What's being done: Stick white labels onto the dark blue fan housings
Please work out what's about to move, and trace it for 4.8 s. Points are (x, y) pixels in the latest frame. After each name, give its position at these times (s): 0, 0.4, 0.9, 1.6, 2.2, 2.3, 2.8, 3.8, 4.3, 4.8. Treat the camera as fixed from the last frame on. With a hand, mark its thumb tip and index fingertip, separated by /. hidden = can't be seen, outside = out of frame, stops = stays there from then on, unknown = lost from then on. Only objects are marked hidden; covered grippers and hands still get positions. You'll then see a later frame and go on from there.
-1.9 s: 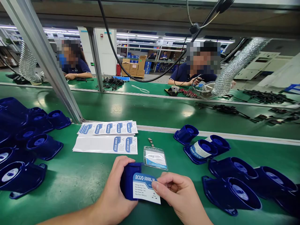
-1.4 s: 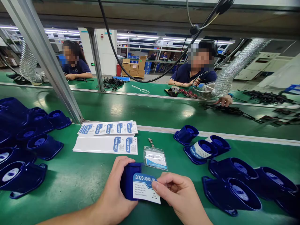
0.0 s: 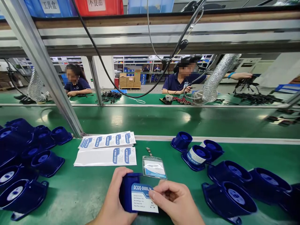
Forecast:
dark blue fan housing: (130, 193) (130, 192) (130, 190) (130, 191) (130, 192) (130, 192) (130, 192) (130, 192) (136, 177) (138, 196)
left hand: (136, 202)/(132, 174) (135, 204)/(132, 174) (139, 202)/(131, 173) (137, 201)/(132, 173) (136, 201)/(132, 173) (136, 201)/(132, 174) (136, 200)/(132, 173) (137, 201)/(132, 174) (137, 183)/(141, 179) (141, 207)/(139, 180)

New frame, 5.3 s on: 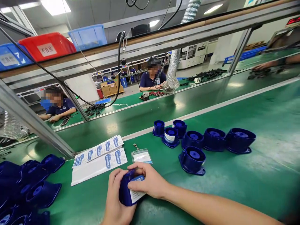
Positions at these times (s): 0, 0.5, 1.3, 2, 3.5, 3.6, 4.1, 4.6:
dark blue fan housing: (130, 189) (129, 187) (127, 182) (127, 185) (126, 188) (126, 188) (127, 189) (127, 192)
white and blue printed label: (137, 189) (135, 188) (130, 179) (130, 184) (129, 185) (129, 185) (130, 185) (130, 188)
left hand: (134, 189)/(127, 173) (136, 195)/(123, 173) (126, 193)/(123, 171) (129, 193)/(123, 181) (129, 199)/(126, 175) (128, 198)/(125, 176) (132, 194)/(130, 185) (134, 197)/(131, 189)
right hand: (129, 189)/(128, 170) (134, 213)/(127, 167) (137, 197)/(126, 170) (134, 199)/(126, 171) (133, 201)/(125, 179) (134, 202)/(126, 179) (134, 203)/(129, 190) (134, 203)/(127, 190)

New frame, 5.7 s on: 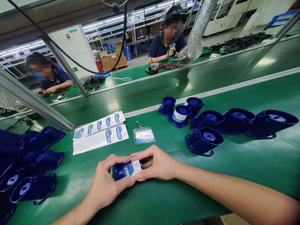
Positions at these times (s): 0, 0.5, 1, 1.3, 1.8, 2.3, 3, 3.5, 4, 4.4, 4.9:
dark blue fan housing: (127, 171) (128, 171) (128, 171) (129, 172) (128, 175) (130, 177) (132, 178) (133, 179) (136, 182) stops
white and blue printed label: (132, 169) (132, 169) (132, 170) (132, 170) (133, 172) (137, 178) (134, 177) (135, 178) (139, 187) stops
left hand: (135, 177)/(130, 162) (135, 177)/(124, 147) (129, 183)/(128, 155) (133, 179)/(130, 161) (133, 178)/(132, 165) (134, 170)/(131, 168) (118, 162)/(123, 150) (119, 163)/(123, 148) (125, 174)/(126, 152) (124, 174)/(124, 151) (126, 176)/(126, 153)
right hand: (138, 185)/(128, 162) (132, 189)/(130, 166) (134, 186)/(127, 161) (139, 190)/(127, 160) (139, 190)/(129, 162) (139, 188)/(130, 166) (132, 192)/(121, 163) (130, 201)/(119, 167) (127, 185)/(126, 174) (132, 184)/(129, 171) (132, 189)/(129, 172)

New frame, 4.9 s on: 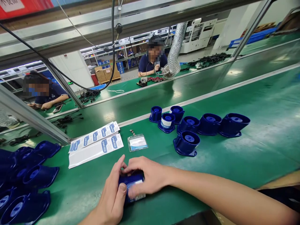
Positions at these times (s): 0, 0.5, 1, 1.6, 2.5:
dark blue fan housing: (131, 187) (130, 188) (133, 186) (130, 190) (123, 171)
white and blue printed label: (135, 191) (135, 188) (137, 195) (134, 196) (123, 177)
left hand: (122, 182)/(121, 160) (124, 184)/(122, 161) (124, 183)/(123, 160) (121, 188)/(120, 163) (110, 162)/(117, 153)
right hand: (127, 194)/(124, 179) (126, 214)/(118, 183) (126, 191)/(120, 181) (139, 176)/(126, 172) (130, 173)/(120, 154)

